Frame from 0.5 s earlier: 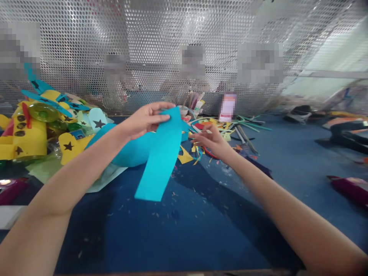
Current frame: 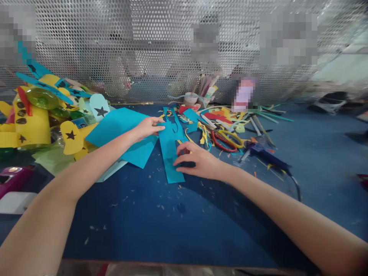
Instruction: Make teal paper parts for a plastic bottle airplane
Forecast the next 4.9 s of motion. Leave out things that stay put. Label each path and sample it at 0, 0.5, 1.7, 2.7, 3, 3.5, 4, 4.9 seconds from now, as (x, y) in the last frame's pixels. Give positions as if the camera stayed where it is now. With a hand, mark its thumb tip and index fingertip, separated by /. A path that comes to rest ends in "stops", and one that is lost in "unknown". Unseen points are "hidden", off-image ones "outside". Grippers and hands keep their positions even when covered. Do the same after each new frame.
teal paper sheet: (124, 134) (128, 137) (145, 136) (157, 154) (157, 154) (156, 157) (163, 148) (162, 153)
teal paper strip: (171, 152) (176, 148) (225, 107) (203, 121) (198, 110) stops
clear plastic bottle with blue label: hidden hidden hidden hidden (95, 82) (150, 114) (155, 114) (155, 114)
bunch of teal and yellow paper scraps: (185, 126) (185, 126) (185, 126) (185, 126) (193, 134) (193, 131) (201, 140) (207, 129)
left hand: (165, 128)/(166, 123) (159, 136)/(156, 129) (157, 161)/(158, 161) (111, 112)/(107, 112) (124, 81)/(123, 67) (172, 125)/(177, 114) (168, 177)/(168, 157) (157, 181)/(163, 173)
right hand: (177, 170)/(175, 167) (178, 166)/(172, 161) (239, 108)/(239, 102) (207, 129)/(206, 123) (189, 144)/(185, 139) (178, 170)/(171, 159) (197, 132)/(191, 133) (206, 142)/(205, 123)

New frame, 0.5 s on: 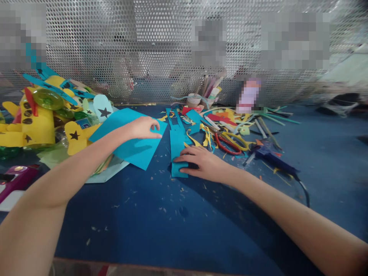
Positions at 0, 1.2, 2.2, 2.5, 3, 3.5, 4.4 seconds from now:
teal paper sheet: (131, 138) (147, 137) (159, 155) (159, 155) (159, 159) (166, 149) (165, 155)
teal paper strip: (179, 150) (230, 109) (207, 123) (201, 111) stops
clear plastic bottle with blue label: hidden hidden hidden (99, 83) (153, 115) (158, 115) (158, 115)
bunch of teal and yellow paper scraps: (190, 129) (190, 129) (190, 129) (196, 136) (197, 133) (204, 142) (211, 131)
left hand: (162, 137)/(159, 131) (160, 163)/(160, 162) (114, 113)/(110, 112) (128, 82)/(127, 69) (175, 126)/(180, 115) (171, 180)/(171, 159) (159, 183)/(166, 175)
right hand: (181, 169)/(175, 163) (244, 110)/(245, 103) (211, 131)/(210, 124) (193, 146)/(188, 141) (181, 173)/(174, 161) (201, 134)/(194, 135) (209, 144)/(209, 125)

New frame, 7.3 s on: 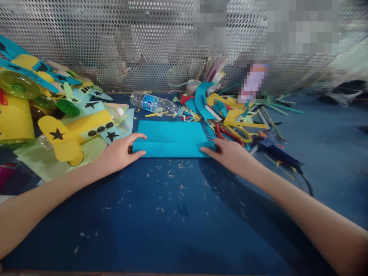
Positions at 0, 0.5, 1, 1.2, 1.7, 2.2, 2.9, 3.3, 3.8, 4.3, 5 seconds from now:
left hand: (146, 151)/(146, 139) (145, 151)/(146, 139) (146, 152)/(148, 142) (145, 154)/(150, 147) (145, 156)/(162, 156) (145, 157)/(164, 155) stops

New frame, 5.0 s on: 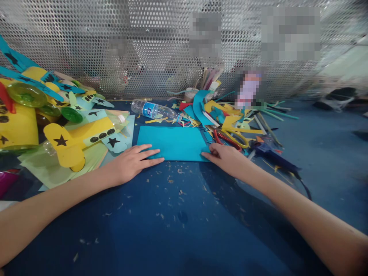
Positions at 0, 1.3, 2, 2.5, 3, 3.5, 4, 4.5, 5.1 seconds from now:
left hand: (146, 163)/(163, 159) (148, 164)/(163, 160) (148, 164)/(165, 161) (148, 163)/(164, 160) (147, 163)/(164, 160) (148, 163)/(161, 161) (140, 164)/(142, 165) (137, 161)/(130, 168) (158, 113)/(163, 120)
right hand: (202, 153)/(214, 157) (179, 174)/(167, 161) (180, 170)/(170, 162) (204, 163)/(200, 165) (221, 155)/(221, 160) (195, 163)/(186, 162) (196, 163)/(187, 161) (195, 162)/(186, 161) (201, 154)/(196, 150)

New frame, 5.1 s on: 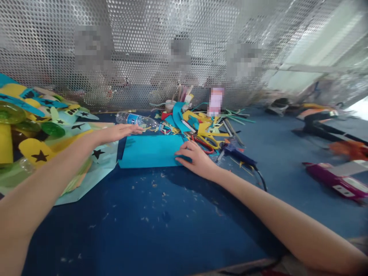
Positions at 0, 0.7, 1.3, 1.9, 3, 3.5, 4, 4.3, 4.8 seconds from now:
teal paper sheet: (154, 151) (172, 131) (164, 130) (170, 144) (140, 109) (127, 95) (144, 102) stops
red and yellow scissors: (206, 143) hidden hidden hidden (204, 135) (195, 135) (190, 143) stops
left hand: (138, 125)/(145, 130) (143, 122)/(159, 125) (144, 130)/(150, 129) (150, 139)/(152, 143) (126, 118)/(128, 114) (117, 112)/(120, 109) (129, 116)/(134, 114) stops
right hand: (177, 158)/(173, 155) (192, 137)/(192, 140) (190, 137)/(197, 144) (197, 132)/(200, 140) (193, 133)/(199, 138) (197, 127)/(188, 149) (188, 141)/(186, 156) (189, 140)/(185, 156) unknown

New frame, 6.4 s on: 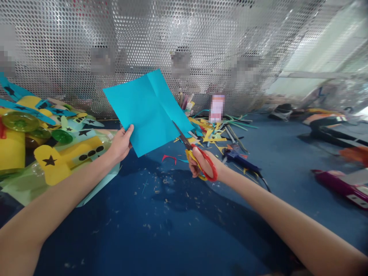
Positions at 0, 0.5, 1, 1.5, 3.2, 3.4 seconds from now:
red and yellow scissors: (191, 150) (189, 142) (180, 138) (180, 139) hidden hidden
right hand: (188, 147)/(196, 165) (191, 139)/(185, 159) (177, 132)/(175, 153) (176, 136)/(176, 155) unknown

